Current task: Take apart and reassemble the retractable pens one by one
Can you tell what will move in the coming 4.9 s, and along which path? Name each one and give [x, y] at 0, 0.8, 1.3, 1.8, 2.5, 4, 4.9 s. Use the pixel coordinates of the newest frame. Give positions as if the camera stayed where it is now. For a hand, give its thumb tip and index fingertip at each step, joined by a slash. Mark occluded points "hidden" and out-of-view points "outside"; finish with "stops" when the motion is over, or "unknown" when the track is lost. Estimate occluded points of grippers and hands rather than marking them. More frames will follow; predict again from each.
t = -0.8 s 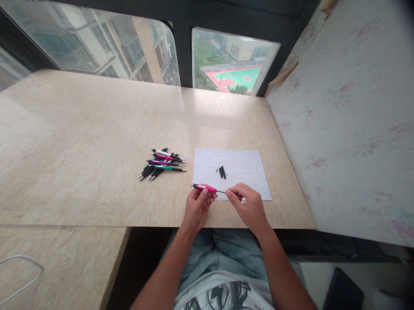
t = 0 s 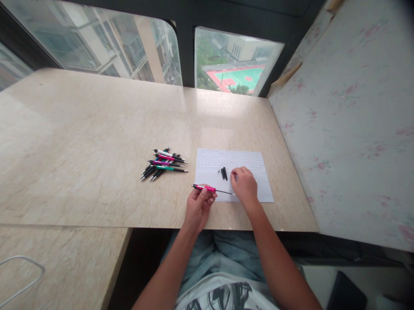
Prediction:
slim black pen tube: [225, 173] [225, 173] [225, 173] [225, 173] [238, 176] [227, 192] [227, 194]
right hand: [234, 175]/[232, 177] [240, 193]/[237, 192] [232, 193]/[229, 193] [231, 183]/[230, 179] [244, 183]/[244, 180] [229, 194]/[227, 195] [231, 193]/[229, 198]

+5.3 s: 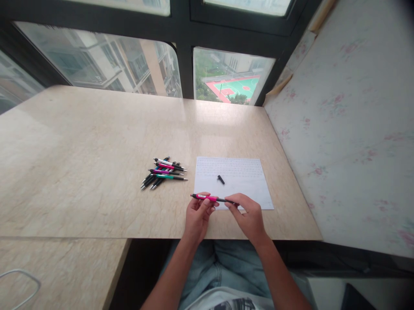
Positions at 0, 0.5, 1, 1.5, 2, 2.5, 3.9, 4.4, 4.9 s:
black rubber pen grip: [221, 179] [221, 179] [221, 179] [221, 179] [221, 179] [221, 179] [221, 179] [224, 180] [241, 195]
right hand: [228, 203]/[224, 202] [229, 204]/[224, 201] [230, 203]/[225, 203] [229, 202]/[228, 204] [231, 200]/[231, 211] [229, 201]/[228, 206] [241, 188]/[235, 200] [227, 183]/[226, 182] [247, 199]/[245, 197]

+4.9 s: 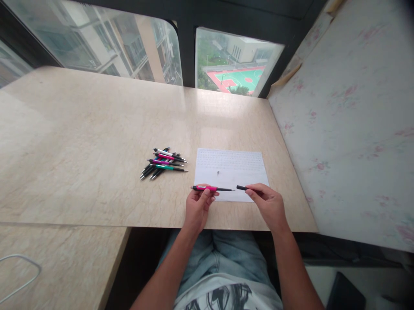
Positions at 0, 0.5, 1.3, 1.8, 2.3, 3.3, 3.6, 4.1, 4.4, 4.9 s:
black rubber pen grip: [242, 188] [239, 191] [236, 192] [231, 193] [225, 192] stops
silver pen tip cone: [219, 172] [219, 172] [219, 172] [219, 172] [219, 172] [236, 189] [235, 190] stops
right hand: [247, 191]/[246, 189] [245, 195]/[243, 194] [243, 194]/[241, 194] [239, 196]/[236, 195] [230, 196]/[228, 192] [237, 190]/[236, 187] [237, 192]/[235, 190] stops

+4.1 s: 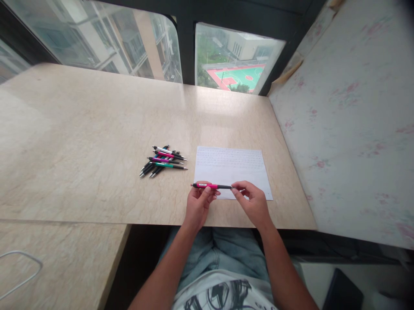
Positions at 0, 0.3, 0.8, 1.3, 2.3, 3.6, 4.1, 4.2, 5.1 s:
pink retractable pen: [207, 185] [207, 186] [207, 186] [209, 187] [209, 186] [231, 180] [267, 179] [267, 179] [262, 181]
black rubber pen grip: [223, 187] [223, 187] [224, 187] [225, 189] [225, 189] hidden [251, 180] [250, 180] [246, 184]
silver pen tip cone: [232, 187] [232, 188] [232, 188] [234, 191] [233, 190] hidden [245, 182] [244, 181] [240, 184]
left hand: [210, 188]/[209, 185] [211, 188]/[210, 185] [211, 188]/[210, 186] [211, 189]/[211, 187] [212, 188]/[211, 186] [218, 194]/[220, 190] [215, 189]/[219, 191] stops
right hand: [234, 190]/[232, 188] [235, 190]/[232, 188] [236, 190]/[232, 190] [238, 188]/[233, 189] [235, 190]/[233, 194] [233, 187]/[229, 182] [289, 176]/[262, 178] [290, 177]/[262, 178] [285, 181]/[264, 182]

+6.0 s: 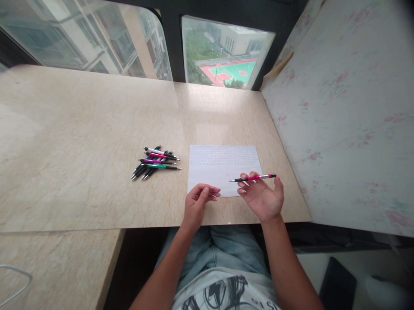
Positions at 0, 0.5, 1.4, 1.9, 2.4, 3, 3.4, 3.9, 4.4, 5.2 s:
pink retractable pen: [256, 177] [256, 178] [263, 184] [282, 167] [278, 164] [276, 163] [277, 163] [277, 163] [276, 163] [275, 175]
black rubber pen grip: [240, 180] [241, 179] [248, 180] [267, 168] hidden hidden hidden hidden hidden [260, 171]
silver pen tip cone: [233, 181] [234, 180] [241, 179] [261, 169] hidden hidden hidden hidden hidden [253, 170]
left hand: [209, 189]/[213, 190] [209, 189]/[213, 190] [210, 190]/[216, 191] [225, 196]/[225, 183] [226, 196]/[226, 184] [224, 192]/[226, 184] [223, 191]/[226, 184] [223, 192]/[226, 184] [223, 191]/[226, 184] [221, 191]/[223, 186]
right hand: [279, 175]/[256, 177] [278, 175]/[256, 176] [273, 176]/[257, 172] [279, 156]/[262, 166] [261, 156]/[262, 165] [261, 156]/[261, 164] [261, 157]/[263, 165] [262, 156]/[263, 165] [263, 156]/[265, 165] [264, 167]/[256, 170]

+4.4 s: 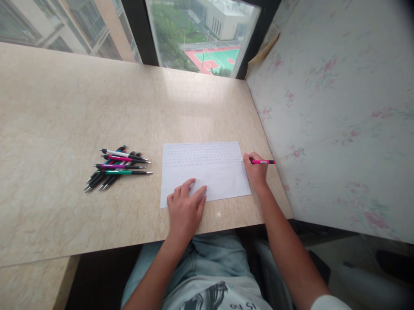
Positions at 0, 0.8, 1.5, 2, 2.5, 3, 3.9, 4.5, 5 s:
pink retractable pen: [260, 162] [258, 176] [228, 181] [232, 183] [236, 179] [233, 181] [276, 172] stops
black rubber pen grip: hidden [243, 172] [220, 192] [228, 197] [232, 194] [230, 194] hidden hidden hidden
silver pen tip cone: hidden [235, 171] [215, 200] [225, 205] [230, 201] [228, 204] hidden hidden hidden
left hand: [203, 197]/[206, 189] [199, 198]/[202, 192] [190, 200]/[196, 197] [195, 200]/[200, 196] stops
right hand: [247, 155]/[248, 164] [246, 168]/[239, 171] [222, 182]/[238, 162] [226, 184]/[240, 165] [234, 180]/[230, 180] [234, 184]/[230, 174] [278, 176]/[278, 176] [279, 174]/[279, 173] [280, 175]/[280, 172]

